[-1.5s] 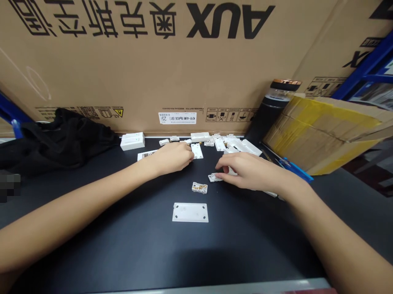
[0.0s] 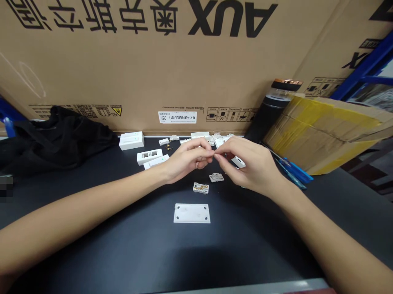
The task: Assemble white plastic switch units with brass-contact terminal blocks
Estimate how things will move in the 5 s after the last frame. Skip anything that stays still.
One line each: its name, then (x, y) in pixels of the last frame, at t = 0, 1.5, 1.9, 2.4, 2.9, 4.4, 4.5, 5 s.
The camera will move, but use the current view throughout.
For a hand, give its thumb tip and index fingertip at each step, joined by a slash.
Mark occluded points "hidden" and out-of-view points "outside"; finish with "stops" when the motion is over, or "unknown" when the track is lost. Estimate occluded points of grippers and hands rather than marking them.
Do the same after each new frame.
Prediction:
left hand: (215, 153)/(207, 155) (217, 179)/(216, 171) (217, 177)/(218, 172) (216, 177)/(217, 172) (215, 177)/(216, 171) (180, 149)/(181, 142) (176, 156)/(176, 146) (186, 162)/(181, 155)
right hand: (219, 157)/(217, 158) (227, 174)/(228, 180) (229, 172)/(229, 177) (228, 172)/(226, 177) (220, 172)/(224, 178) (238, 153)/(241, 160) (238, 153)/(243, 161) (233, 157)/(239, 164)

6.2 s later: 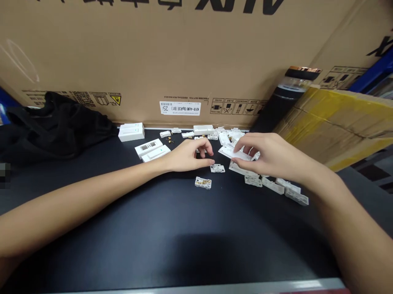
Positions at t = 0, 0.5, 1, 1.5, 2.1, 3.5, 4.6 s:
white four-hole base plate: (232, 152) (228, 160) (230, 161) (231, 162) (233, 161) (232, 165) (231, 165)
left hand: (214, 162)/(211, 155) (215, 170)/(214, 162) (216, 170)/(218, 163) (215, 170)/(220, 161) (215, 170)/(219, 162) (217, 170)/(217, 169) (217, 171)/(213, 170)
right hand: (236, 158)/(240, 158) (227, 164)/(229, 168) (227, 166)/(224, 167) (234, 167)/(224, 167) (234, 167)/(225, 165) (233, 172)/(230, 174) (235, 173)/(229, 175)

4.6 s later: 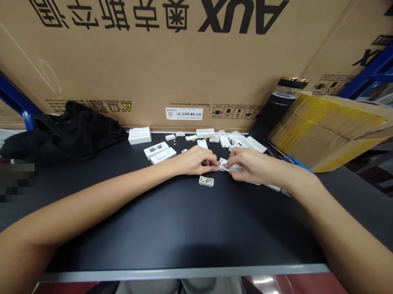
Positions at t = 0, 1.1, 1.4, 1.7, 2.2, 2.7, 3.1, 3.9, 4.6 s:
small white terminal block cover: (220, 167) (217, 167) (215, 169) (214, 170) (208, 172) (205, 177) stops
white four-hole base plate: (231, 166) (221, 160) (212, 159) stops
left hand: (218, 172)/(215, 170) (212, 170)/(211, 164) (207, 171)/(208, 169) (197, 178)/(201, 167) (203, 184)/(203, 168) (204, 185)/(203, 169) (204, 185)/(200, 178) (203, 187)/(200, 177) (203, 187)/(198, 181)
right hand: (234, 173)/(229, 175) (222, 154)/(221, 161) (212, 164)/(216, 170) (213, 170)/(217, 170) (209, 178)/(213, 173) (209, 178)/(209, 180) (208, 180)/(208, 182) (214, 179)/(208, 182) (212, 182)/(209, 185)

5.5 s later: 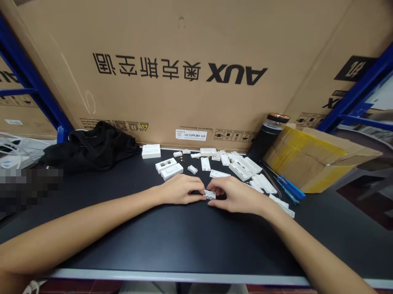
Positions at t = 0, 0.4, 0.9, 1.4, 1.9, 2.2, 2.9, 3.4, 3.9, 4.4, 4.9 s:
small white terminal block cover: (210, 194) (226, 174) (246, 177) (225, 182) (217, 186) (213, 191) (212, 192) stops
white terminal block with brass contacts: (210, 197) (226, 176) (246, 180) (225, 184) (218, 189) (213, 194) stops
white four-hole base plate: hidden hidden (238, 185) (223, 190) (211, 195) stops
left hand: (204, 198)/(203, 196) (196, 180)/(196, 180) (199, 184)/(198, 187) (203, 189)/(202, 186) (203, 201)/(205, 191) (205, 201)/(206, 190) (203, 202)/(206, 194) (203, 201)/(210, 193) (203, 201)/(208, 193) (204, 196)/(208, 193) (205, 197)/(206, 192)
right hand: (211, 201)/(211, 196) (227, 181)/(226, 174) (247, 183)/(243, 178) (224, 188)/(221, 183) (218, 194)/(215, 189) (213, 197)/(211, 195) (213, 196)/(213, 196) (217, 194)/(214, 194) (219, 193)/(218, 199) (220, 193)/(219, 198) (215, 198)/(220, 199)

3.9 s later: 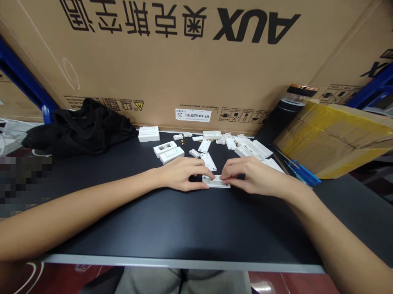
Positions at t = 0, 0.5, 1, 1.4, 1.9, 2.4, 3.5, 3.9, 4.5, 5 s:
white four-hole base plate: (208, 162) (208, 162) (208, 162) (208, 162) (211, 163) (226, 163) (233, 164) stops
white switch housing with slotted opening: (165, 148) (165, 148) (165, 148) (165, 148) (165, 148) (166, 148) (162, 141) (183, 173) (202, 176) (208, 156)
left hand: (207, 187)/(213, 179) (209, 182)/(212, 179) (209, 183)/(210, 178) (216, 186)/(211, 180) (214, 189)/(211, 182) (166, 146)/(168, 146) (159, 140)/(160, 141) (183, 169)/(167, 163) (193, 164)/(197, 175) (204, 153)/(202, 166)
right hand: (226, 179)/(224, 185) (226, 180)/(225, 184) (221, 184)/(226, 185) (221, 186)/(223, 184) (218, 168)/(212, 168) (228, 163)/(235, 170) (268, 145)/(271, 149) (279, 163)/(279, 164) (263, 173)/(268, 170) (262, 170)/(263, 169)

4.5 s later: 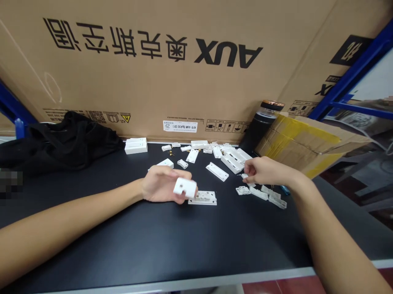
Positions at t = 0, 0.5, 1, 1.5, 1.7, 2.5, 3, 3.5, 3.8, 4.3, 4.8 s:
white switch housing with slotted opening: (185, 189) (192, 167) (195, 165) (193, 172) (191, 171) (192, 176) (192, 176) (191, 178) (191, 177) (192, 178) (192, 180)
narrow white switch rocker: (248, 180) (245, 177) (248, 163) (215, 174) (207, 173) (210, 166) (196, 173) (196, 177) (208, 165) (196, 176) (196, 178)
left hand: (177, 177)/(182, 187) (188, 164)/(187, 178) (195, 172)/(192, 178) (199, 181)/(200, 167) (199, 179)/(203, 168) (197, 176)/(195, 175) (196, 174)/(194, 172) (195, 173)/(193, 174) (193, 168)/(190, 172) (195, 170)/(193, 174) (197, 179)/(194, 175)
right hand: (246, 180)/(250, 177) (246, 177)/(247, 176) (247, 169)/(249, 167) (209, 181)/(208, 169) (204, 180)/(203, 171) (209, 168)/(212, 170) (199, 176)/(197, 168) (199, 188)/(196, 176) (209, 177)/(212, 165) (199, 186)/(196, 177) (199, 188)/(196, 175)

